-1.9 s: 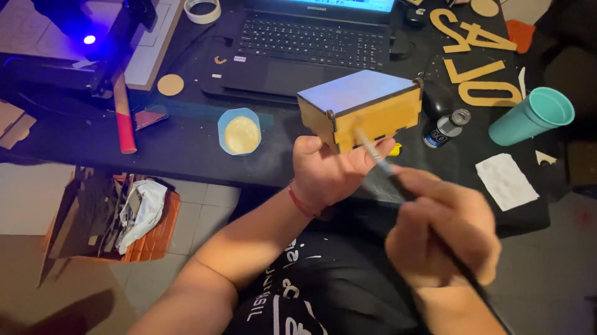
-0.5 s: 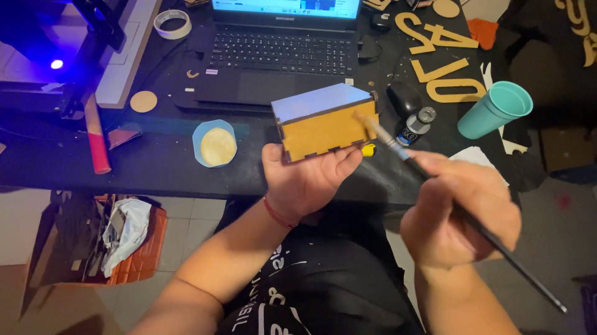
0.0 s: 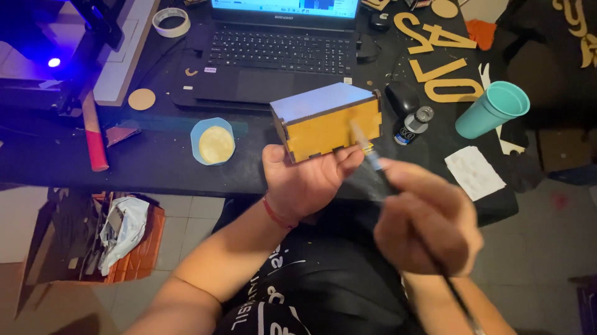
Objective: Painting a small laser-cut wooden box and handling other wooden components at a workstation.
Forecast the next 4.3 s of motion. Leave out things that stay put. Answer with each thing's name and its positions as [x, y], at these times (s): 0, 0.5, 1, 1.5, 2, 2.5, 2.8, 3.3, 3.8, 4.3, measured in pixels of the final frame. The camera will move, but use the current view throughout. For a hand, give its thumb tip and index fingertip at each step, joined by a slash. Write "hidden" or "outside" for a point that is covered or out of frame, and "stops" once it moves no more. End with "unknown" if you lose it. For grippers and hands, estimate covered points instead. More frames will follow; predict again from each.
small laser-cut wooden box: [326, 121] [328, 116] [327, 115] [330, 115] [323, 113] [324, 112] [319, 108] [317, 108] [312, 108] [317, 113]
black-handled paintbrush: [415, 223] [397, 216] [373, 211] [382, 212] [396, 219] [379, 225] [436, 206] [452, 206] [468, 212] [445, 228]
left hand: [286, 144]/[336, 113] [287, 144]/[338, 109] [281, 145]/[349, 118] [288, 144]/[354, 126] [280, 143]/[341, 106] [285, 139]/[338, 95] [278, 136]/[334, 102] [277, 134]/[331, 99] [268, 133]/[330, 99] [274, 138]/[330, 104]
right hand: [397, 200]/[407, 203] [380, 204]/[385, 207] [357, 218]/[373, 207] [358, 210]/[366, 191] [374, 207]/[375, 199] [361, 206]/[368, 210] [414, 176]/[402, 184] [434, 173]/[416, 183] [442, 189]/[434, 189] [429, 203]/[421, 212]

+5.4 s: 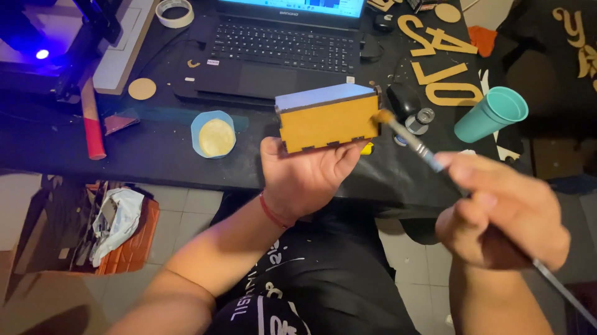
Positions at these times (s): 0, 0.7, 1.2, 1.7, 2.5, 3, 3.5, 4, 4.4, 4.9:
small laser-cut wooden box: [328, 117] [330, 109] [323, 105] [319, 101] [321, 103] [324, 104] [318, 111] [326, 104] [330, 105] [319, 105]
black-handled paintbrush: [487, 218] [426, 219] [445, 205] [462, 180] [457, 171] [419, 207] [485, 200] [482, 203] [433, 215] [496, 199]
left hand: [287, 134]/[343, 107] [295, 139]/[334, 98] [288, 134]/[322, 94] [288, 134]/[311, 88] [289, 136]/[314, 92] [291, 139]/[318, 95] [274, 122]/[339, 96] [282, 123]/[343, 93] [290, 133]/[346, 95] [273, 123]/[339, 95]
right hand: [462, 209]/[474, 195] [408, 204]/[417, 203] [426, 183]/[417, 176] [454, 159]/[462, 155] [445, 153]/[443, 146] [409, 192]/[398, 190] [498, 204]/[513, 209] [477, 197]/[496, 198] [414, 204]/[416, 199] [488, 192]/[495, 191]

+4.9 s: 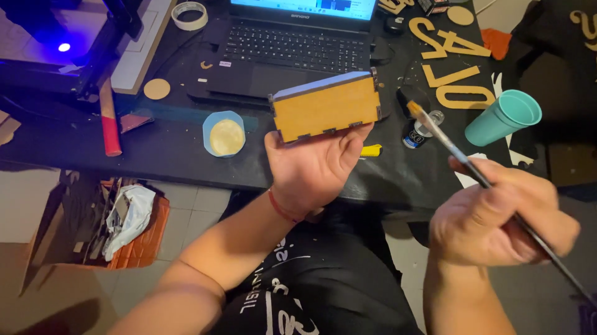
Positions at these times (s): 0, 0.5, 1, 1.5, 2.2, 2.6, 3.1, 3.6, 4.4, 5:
small laser-cut wooden box: [326, 106] [319, 126] [329, 169] [326, 127] [319, 112] [303, 111] [304, 110] [292, 116] [291, 108] [312, 108]
black-handled paintbrush: [499, 200] [506, 167] [407, 173] [388, 148] [526, 141] [504, 105] [466, 98] [461, 103] [495, 105] [513, 120]
left hand: [279, 123]/[345, 96] [286, 117]/[355, 114] [277, 160]/[321, 159] [302, 139]/[320, 133] [280, 130]/[308, 109] [263, 128]/[286, 107] [273, 118]/[300, 96] [282, 113]/[308, 94] [277, 114]/[304, 96] [284, 121]/[308, 101]
right hand: [490, 193]/[498, 192] [532, 195]/[529, 176] [365, 204]/[377, 175] [345, 164]/[351, 147] [543, 150]/[519, 117] [508, 91]/[509, 99] [460, 91]/[463, 99] [441, 99]/[445, 107] [479, 97]/[475, 106] [537, 109]/[513, 119]

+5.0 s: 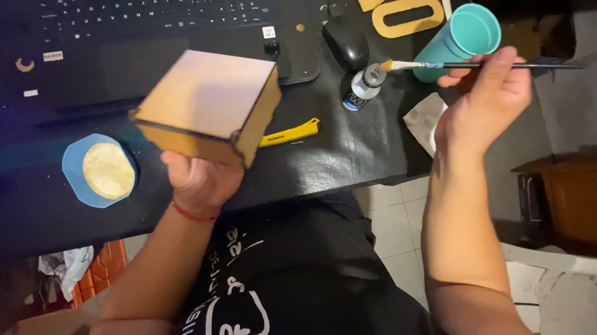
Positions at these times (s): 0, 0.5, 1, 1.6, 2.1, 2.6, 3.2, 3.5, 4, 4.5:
small laser-cut wooden box: [209, 107] [292, 96] [313, 96] [242, 114] [170, 137] [139, 122] [152, 124] [157, 141] [164, 123] [173, 120]
black-handled paintbrush: [480, 65] [479, 67] [508, 149] outside [426, 331] outside outside outside outside outside
left hand: [168, 155]/[204, 89] [258, 135]/[275, 97] [253, 132]/[295, 92] [174, 170]/[215, 106] [99, 206]/[140, 147] [60, 217]/[157, 119] [65, 227]/[214, 132] [73, 239]/[164, 139] [67, 215]/[172, 119] [89, 207]/[172, 127]
right hand: [513, 49]/[480, 61] [529, 57]/[486, 68] [548, 153]/[535, 142] outside outside/[419, 299] outside outside outside outside outside

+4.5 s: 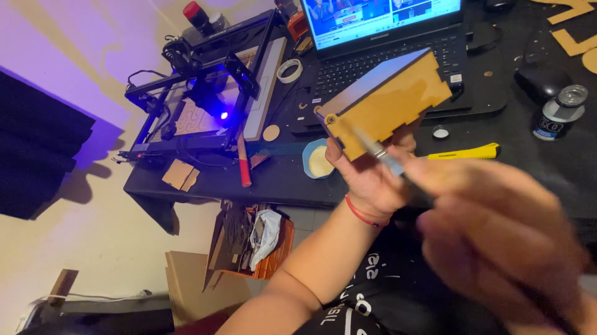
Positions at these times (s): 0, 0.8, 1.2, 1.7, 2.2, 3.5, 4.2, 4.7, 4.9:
small laser-cut wooden box: [383, 102] [392, 108] [397, 118] [403, 120] [390, 115] [381, 115] [379, 126] [375, 125] [373, 123]
black-handled paintbrush: [443, 214] [448, 226] [472, 181] [471, 150] [468, 215] outside outside [558, 228] [584, 193]
left hand: [332, 141]/[381, 108] [331, 149]/[385, 113] [336, 148]/[389, 131] [343, 148]/[396, 120] [331, 144]/[396, 122] [334, 143]/[375, 110] [332, 157]/[373, 122] [331, 157]/[372, 116] [328, 155]/[374, 115]
right hand: [426, 232]/[451, 209] [443, 263]/[464, 230] [506, 208]/[508, 177] [517, 125]/[472, 122] [454, 227]/[471, 202] [588, 156]/[575, 162] outside/[568, 150] [558, 209]/[563, 215] [580, 195]/[594, 192]

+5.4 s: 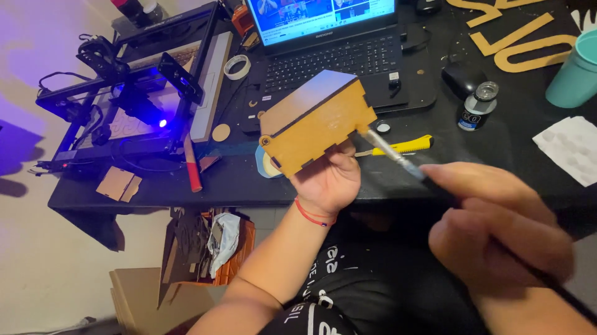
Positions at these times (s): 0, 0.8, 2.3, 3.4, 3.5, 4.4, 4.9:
small laser-cut wooden box: [317, 121] [319, 115] [318, 110] [328, 114] [329, 115] [293, 123] [308, 121]
black-handled paintbrush: [471, 214] [404, 240] [461, 171] [419, 200] [428, 185] [456, 199] [482, 130]
left hand: [293, 150]/[313, 122] [275, 150]/[317, 114] [277, 148]/[314, 112] [280, 152]/[316, 119] [284, 149]/[312, 122] [283, 140]/[308, 113] [281, 142]/[330, 107]
right hand: [462, 191]/[453, 220] [392, 244]/[398, 231] [453, 156]/[437, 155] [422, 188]/[440, 189] [430, 175]/[444, 174] [437, 197]/[451, 190] [513, 175]/[523, 153]

